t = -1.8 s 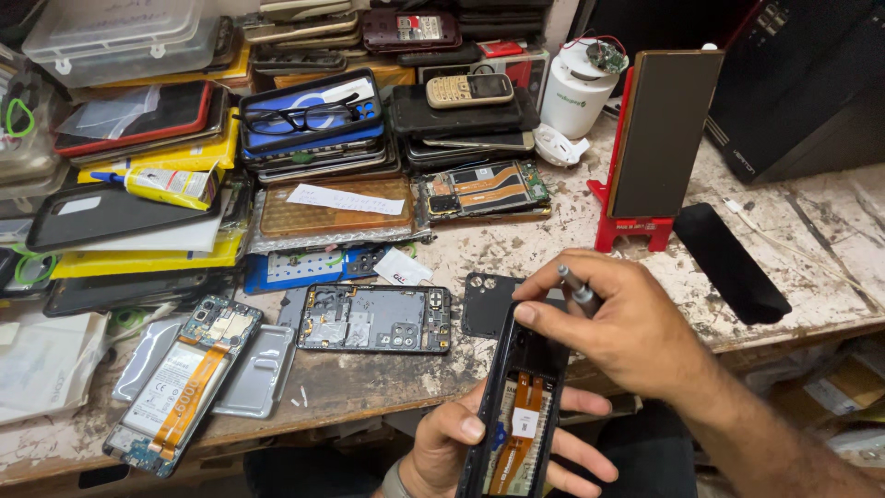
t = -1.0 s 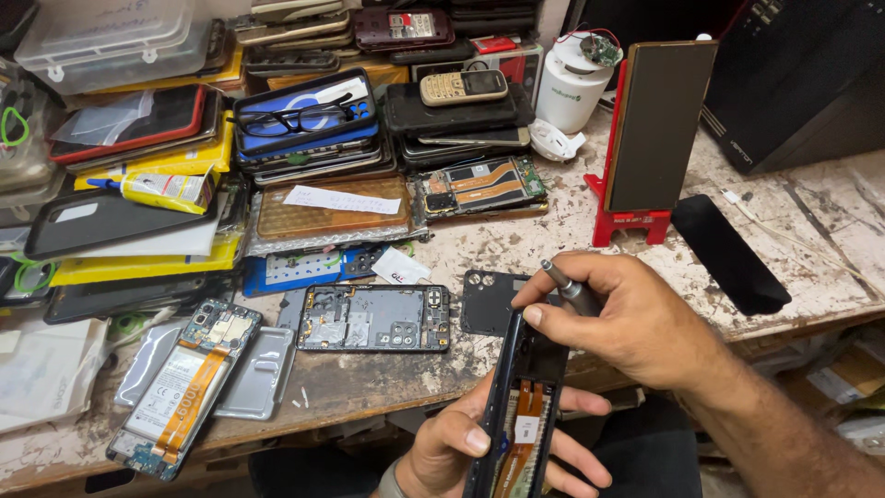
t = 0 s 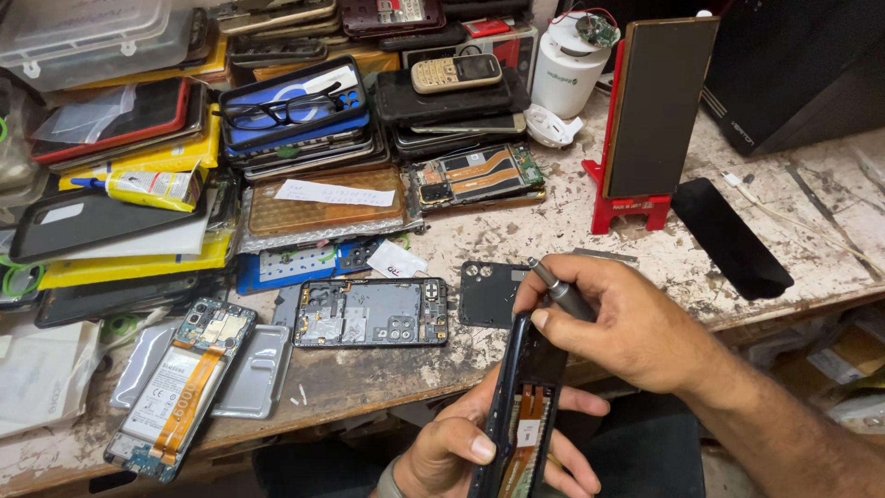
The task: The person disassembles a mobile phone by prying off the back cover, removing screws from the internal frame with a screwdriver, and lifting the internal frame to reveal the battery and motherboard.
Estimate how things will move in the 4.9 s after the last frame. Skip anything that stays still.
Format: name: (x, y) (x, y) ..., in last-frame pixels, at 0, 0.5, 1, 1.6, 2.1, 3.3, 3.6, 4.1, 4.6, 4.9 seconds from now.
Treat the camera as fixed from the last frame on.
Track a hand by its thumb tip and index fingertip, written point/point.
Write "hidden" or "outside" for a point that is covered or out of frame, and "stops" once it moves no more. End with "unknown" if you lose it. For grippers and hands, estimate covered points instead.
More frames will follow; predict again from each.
opened smartphone with battery and orange flex cables: (524, 430) (519, 433) (519, 449) (525, 468) (502, 422) (510, 418) (504, 411) (515, 411) (519, 404) (515, 401)
black plastic internal phone frame: (524, 412) (522, 415) (522, 426) (532, 444) (508, 402) (510, 400) (504, 395) (515, 394) (520, 389) (515, 386)
silver precision screwdriver: (561, 290) (588, 335) (603, 354) (602, 353) (608, 293) (604, 319) (578, 328) (606, 316) (604, 307) (591, 303)
left hand: (484, 440)/(561, 340) (467, 429)/(581, 400) (462, 445)/(572, 366) (465, 464)/(579, 395) (440, 420)/(564, 352) (469, 439)/(549, 330) (467, 434)/(543, 328) (475, 433)/(552, 320) (482, 425)/(552, 312) (476, 420)/(546, 311)
right hand: (539, 321)/(524, 317) (544, 329)/(532, 312) (548, 348)/(543, 336) (552, 366)/(556, 362) (593, 298)/(574, 295) (630, 320)/(638, 303) (600, 363)/(601, 330) (613, 321)/(617, 272) (610, 316)/(614, 261) (603, 307)/(601, 273)

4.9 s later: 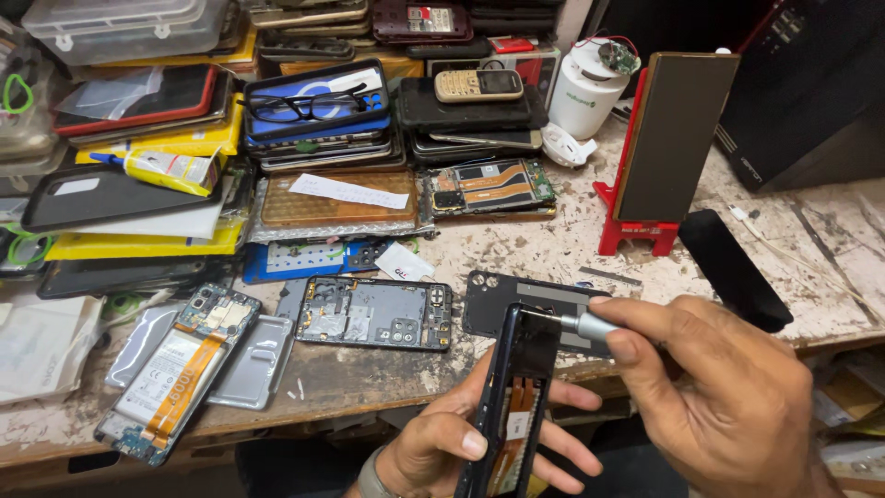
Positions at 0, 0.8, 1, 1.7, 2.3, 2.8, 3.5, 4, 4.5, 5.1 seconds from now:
opened smartphone with battery and orange flex cables: (514, 418) (510, 419) (520, 427) (510, 421) (519, 339) (552, 300) (546, 299) (496, 278) (477, 287) (477, 295)
black plastic internal phone frame: (516, 403) (511, 404) (521, 412) (510, 405) (524, 339) (585, 308) (586, 297) (507, 273) (497, 274) (503, 268)
silver precision screwdriver: (597, 326) (585, 327) (612, 337) (580, 326) (655, 287) (634, 293) stops
left hand: (477, 434)/(550, 330) (475, 430)/(555, 336) (485, 448)/(556, 337) (474, 442)/(548, 335) (522, 354)/(480, 251) (598, 347)/(508, 218) (592, 339)/(494, 216) (501, 291)/(486, 215) (462, 268)/(491, 216) (404, 250)/(502, 210)
right hand: (610, 332)/(610, 298) (602, 362)/(591, 334) (613, 354)/(607, 316) (595, 355)/(594, 322) (643, 290)/(653, 279) (636, 276)/(624, 231) (603, 246)/(592, 202) (547, 340)/(527, 283) (524, 337)/(514, 271) (522, 338)/(530, 263)

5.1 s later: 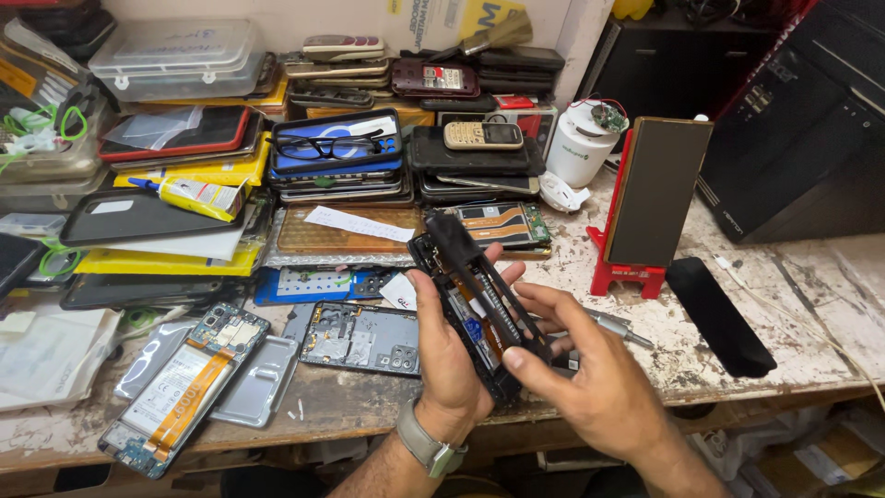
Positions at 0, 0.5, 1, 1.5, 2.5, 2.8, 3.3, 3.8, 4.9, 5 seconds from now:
opened smartphone with battery and orange flex cables: (470, 318) (470, 311) (419, 326) (428, 319) (428, 310) (450, 311) (448, 308) (472, 322) (466, 249) (467, 279)
black plastic internal phone frame: (494, 295) (512, 276) (537, 311) (526, 330) (548, 333) stops
left hand: (408, 274)/(495, 244) (402, 274)/(496, 246) (340, 293)/(426, 260) (347, 286)/(435, 252) (352, 339)/(435, 251) (384, 357)/(442, 259) (388, 349)/(436, 257) (414, 363)/(462, 267) (385, 224)/(472, 187) (389, 245)/(494, 222)
right hand: (509, 357)/(518, 292) (557, 323)/(534, 289) (553, 361)/(567, 302) (535, 381)/(546, 321) (555, 410)/(521, 349) (549, 424)/(529, 345) (512, 428)/(523, 341) (553, 371)/(531, 347) (625, 288)/(611, 274) (608, 309)/(598, 292)

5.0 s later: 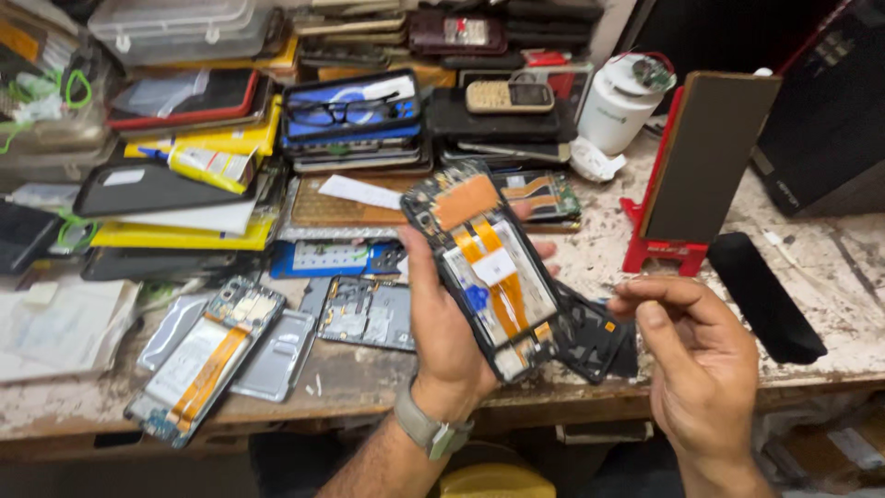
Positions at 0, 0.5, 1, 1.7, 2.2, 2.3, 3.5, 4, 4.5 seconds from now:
opened smartphone with battery and orange flex cables: (484, 270) (474, 317) (488, 321) (486, 323) (483, 330) (484, 332) (494, 384) stops
left hand: (396, 231)/(516, 203) (394, 275)/(493, 249) (406, 271)/(519, 263) (407, 276)/(513, 256) (401, 278)/(522, 268) (400, 282)/(518, 267) (431, 329)/(519, 330) (434, 327)/(518, 328) (445, 330)/(522, 332)
right hand: (647, 304)/(636, 284) (566, 386)/(563, 364) (577, 388)/(570, 367) (578, 399)/(571, 377) (580, 388)/(575, 365) (584, 381)/(580, 360) (526, 355)/(531, 342) (517, 357)/(519, 337) (513, 365)/(519, 350)

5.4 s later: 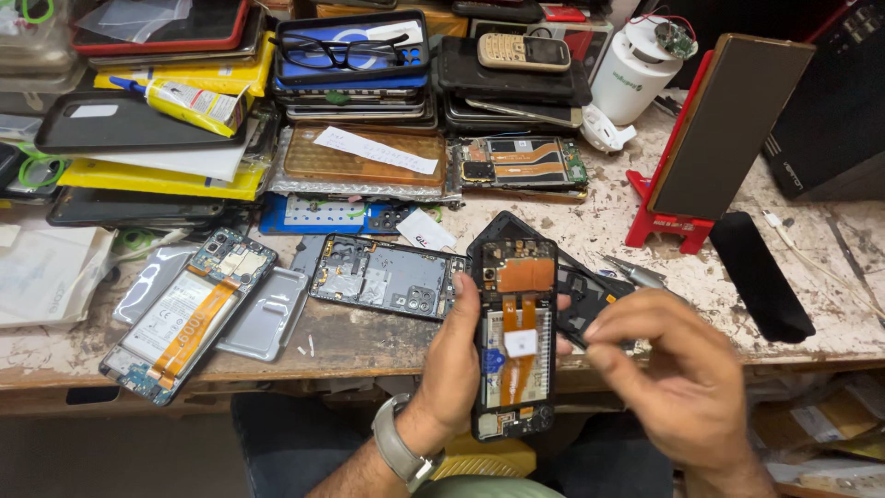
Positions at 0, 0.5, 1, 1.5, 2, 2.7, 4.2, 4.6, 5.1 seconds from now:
opened smartphone with battery and orange flex cables: (516, 340) (471, 293) (463, 296) (463, 289) (485, 282) (500, 283) (513, 293) (510, 287) (494, 329)
left hand: (452, 275)/(542, 277) (380, 272)/(482, 225) (374, 316)/(460, 226) (385, 321)/(465, 227) (407, 328)/(475, 215) (398, 275)/(487, 202) (422, 239)/(548, 228) (422, 236)/(556, 237) (417, 269)/(532, 277)
right hand: (585, 356)/(588, 341) (576, 421)/(552, 374) (553, 440)/(551, 351) (554, 446)/(540, 346) (625, 439)/(555, 334) (654, 413)/(622, 324) (573, 390)/(584, 315) (569, 376)/(574, 317) (556, 352)/(567, 306)

